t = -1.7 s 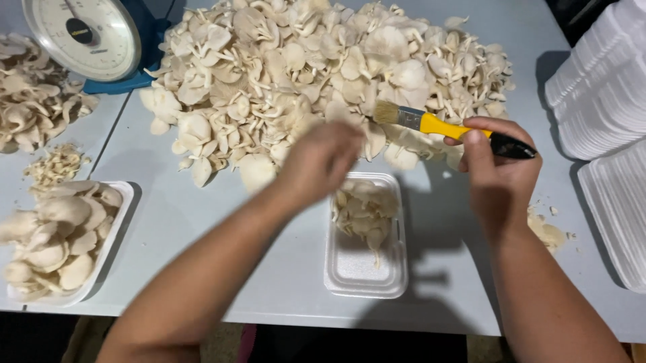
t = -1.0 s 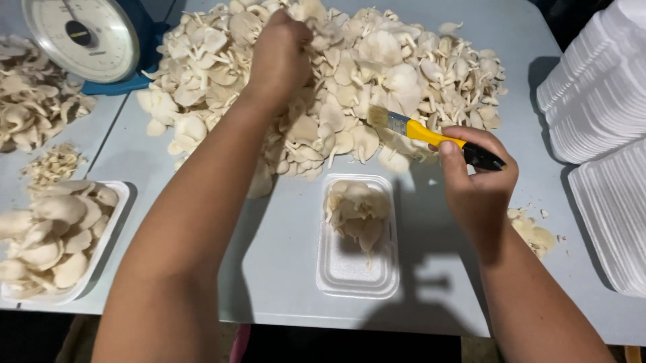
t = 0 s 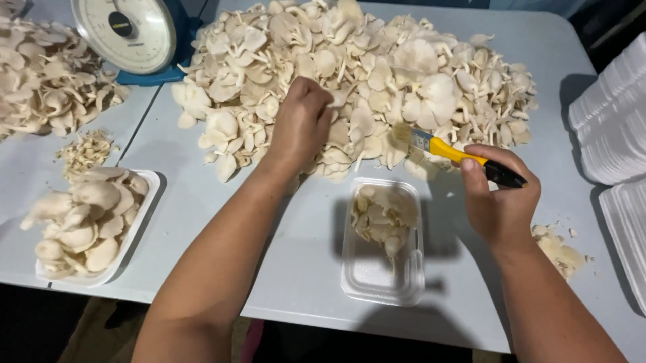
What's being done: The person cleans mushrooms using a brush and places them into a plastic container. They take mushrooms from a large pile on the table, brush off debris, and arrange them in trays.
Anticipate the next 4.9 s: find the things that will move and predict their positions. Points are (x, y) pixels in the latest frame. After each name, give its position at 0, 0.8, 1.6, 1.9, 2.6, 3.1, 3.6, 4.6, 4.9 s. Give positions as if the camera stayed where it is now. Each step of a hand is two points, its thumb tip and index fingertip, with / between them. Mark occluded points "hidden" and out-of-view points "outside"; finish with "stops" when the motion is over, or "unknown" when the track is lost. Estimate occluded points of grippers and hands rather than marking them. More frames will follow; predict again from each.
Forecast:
yellow and black paintbrush: (451, 153) (443, 163) (452, 158) (443, 164) (441, 166) (472, 144) (467, 148) (451, 159) (451, 159)
small oyster mushroom: (337, 99) (359, 121) (351, 141) (351, 147) (350, 153) hidden hidden hidden hidden
left hand: (332, 106)/(333, 100) (348, 138)/(355, 123) (343, 134)/(326, 144) (350, 139)/(348, 141) (351, 145)/(346, 142) (391, 215)/(394, 215) (377, 197)/(382, 195) (303, 94)/(326, 90) (307, 117)/(316, 108)
right hand: (469, 159)/(468, 151) (475, 169)/(464, 164) (486, 155)/(475, 154) (477, 168)/(465, 160) (476, 169)/(463, 163) (497, 141)/(490, 141) (490, 147)/(479, 146) (464, 164)/(462, 156) (462, 165)/(460, 157)

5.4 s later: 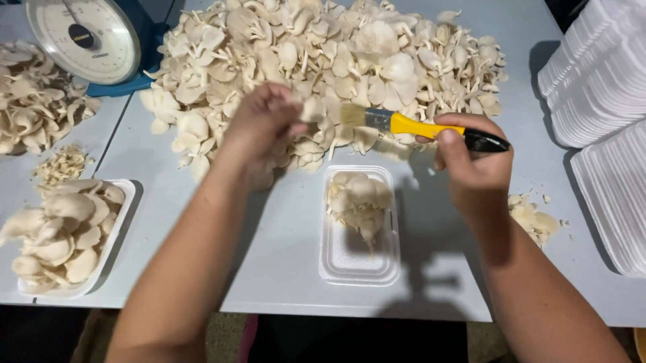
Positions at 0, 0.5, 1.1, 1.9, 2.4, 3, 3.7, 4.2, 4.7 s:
yellow and black paintbrush: (419, 128) (411, 129) (414, 130) (436, 114) (434, 120) (429, 124) (401, 144) (398, 140) (400, 137)
small oyster mushroom: (311, 111) (311, 124) (325, 132) (338, 144) (354, 184) (372, 230) stops
small oyster mushroom: hidden hidden hidden hidden hidden hidden (302, 138) (330, 153) (326, 146)
left hand: (297, 114)/(291, 101) (307, 134)/(303, 106) (318, 133)/(328, 135) (334, 151)/(343, 134) (359, 246)/(369, 239) (305, 110)/(321, 109) (296, 148)/(299, 132) (322, 169)/(322, 133) (314, 156)/(318, 137)
right hand: (447, 131)/(438, 125) (431, 128)/(425, 123) (438, 127)/(430, 126) (461, 108)/(455, 109) (460, 114)/(454, 115) (451, 115)/(446, 118) (429, 142)/(421, 140) (427, 131)/(416, 131) (427, 134)/(420, 132)

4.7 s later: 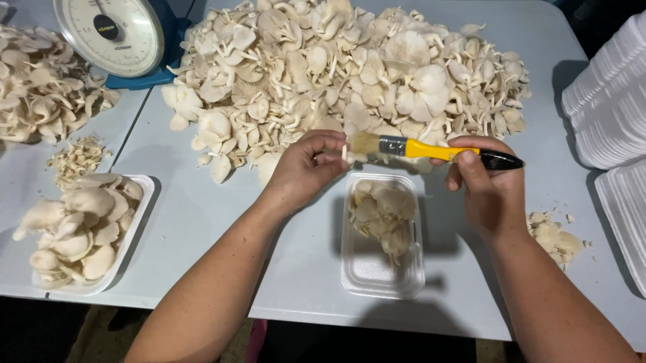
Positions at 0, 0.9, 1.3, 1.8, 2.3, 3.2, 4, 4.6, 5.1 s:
yellow and black paintbrush: (433, 151) (467, 134) (458, 141) (446, 148) (438, 158) (432, 148) (457, 136) (453, 141) (445, 146)
small oyster mushroom: (352, 154) (369, 221) (371, 230) (373, 240) (373, 240) (373, 240) hidden hidden hidden
small oyster mushroom cluster: hidden hidden hidden hidden (322, 137) (343, 163) (395, 241) (393, 234) (393, 234)
left hand: (342, 165)/(347, 145) (370, 238)/(378, 225) (354, 241)/(384, 258) (270, 151)/(298, 146) (314, 140)/(321, 135) (335, 153)/(339, 145) (385, 246)/(393, 243) (358, 206)/(365, 208) (272, 121)/(283, 113)
right hand: (463, 151)/(453, 147) (501, 128)/(489, 128) (489, 136)/(478, 134) (474, 143)/(464, 141) (466, 152)/(455, 151) (461, 145)/(451, 144) (488, 131)/(477, 128) (481, 133)/(472, 132) (471, 138)/(463, 139)

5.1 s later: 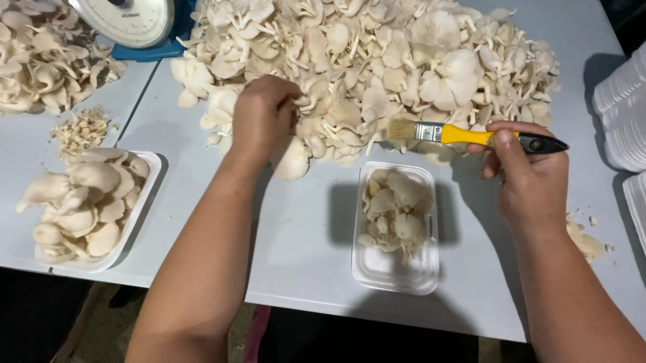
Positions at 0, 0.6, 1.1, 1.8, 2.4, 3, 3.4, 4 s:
yellow and black paintbrush: (470, 137) (466, 141) (465, 141) (466, 141) (454, 153) (473, 140) (477, 135) (452, 149)
round-capped oyster mushroom: hidden hidden hidden (325, 105) (370, 137) (365, 139) (364, 143) (360, 151)
left hand: (285, 101)/(298, 94) (279, 96)/(288, 86) (287, 88)/(293, 75) (302, 105)/(307, 104) (354, 153)/(368, 129) (359, 157)/(365, 139) (359, 161)/(367, 142) (351, 147)/(371, 136)
right hand: (500, 130)/(490, 131) (492, 135)/(483, 134) (491, 137)/(483, 134) (492, 137)/(486, 133) (489, 157)/(475, 148) (508, 146)/(494, 138) (504, 136)/(496, 130) (487, 142)/(472, 141)

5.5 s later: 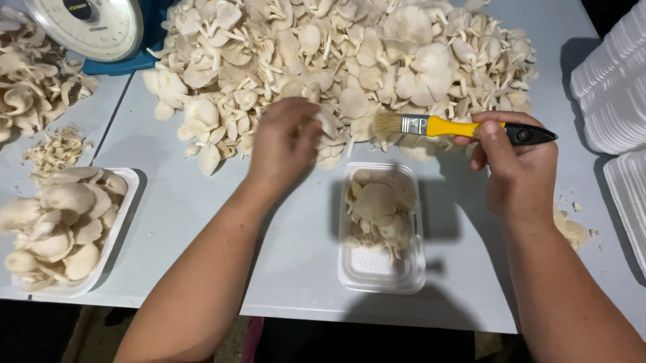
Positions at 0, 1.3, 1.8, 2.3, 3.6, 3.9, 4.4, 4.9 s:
yellow and black paintbrush: (457, 128) (450, 133) (432, 140) (439, 136) (436, 141) (465, 118) (482, 115) (491, 107)
left hand: (317, 123)/(323, 111) (334, 109)/(340, 113) (339, 139)/(345, 121) (340, 139)/(344, 124) (344, 145)/(355, 122) (347, 154)/(362, 121) (371, 272)/(383, 285) (371, 179)/(387, 195)
right hand: (484, 122)/(476, 122) (474, 129)/(464, 125) (468, 135)/(454, 130) (471, 132)/(460, 129) (468, 139)/(455, 136) (492, 116)/(484, 116) (514, 110)/(499, 110) (515, 111)/(508, 104)

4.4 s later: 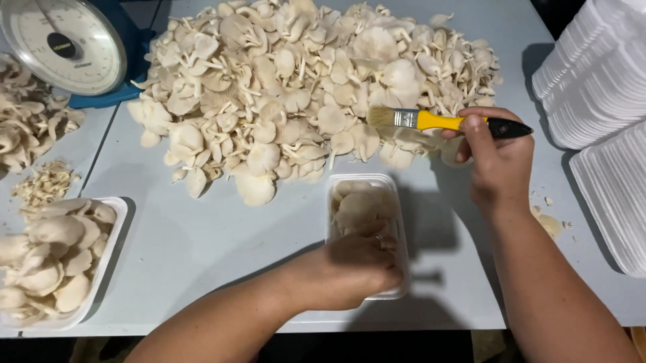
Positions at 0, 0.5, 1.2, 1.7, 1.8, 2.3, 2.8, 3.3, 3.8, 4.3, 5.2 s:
yellow and black paintbrush: (445, 122) (452, 114) (446, 120) (439, 126) (436, 126) (437, 127) (436, 127) (409, 141) (397, 152) (403, 148) (431, 130)
small oyster mushroom: hidden hidden hidden hidden hidden hidden (313, 93) (313, 145) (318, 150) (315, 148) hidden
left hand: (357, 278)/(368, 290) (348, 189)/(363, 202) (310, 82)/(309, 70) (284, 90)/(291, 78) (273, 94)/(278, 91) (323, 81)/(331, 88) (311, 103)/(315, 83) (308, 151)/(313, 132) (314, 150)/(319, 157) (309, 147)/(314, 149) (316, 170)/(326, 172)
right hand: (472, 116)/(460, 117) (473, 116)/(467, 110) (454, 143)/(454, 124) (446, 144)/(446, 128) (442, 145)/(443, 130) (446, 146)/(446, 130) (455, 142)/(453, 128) (434, 140)/(427, 135) (429, 153)/(417, 142) (432, 148)/(420, 142) (459, 122)/(448, 122)

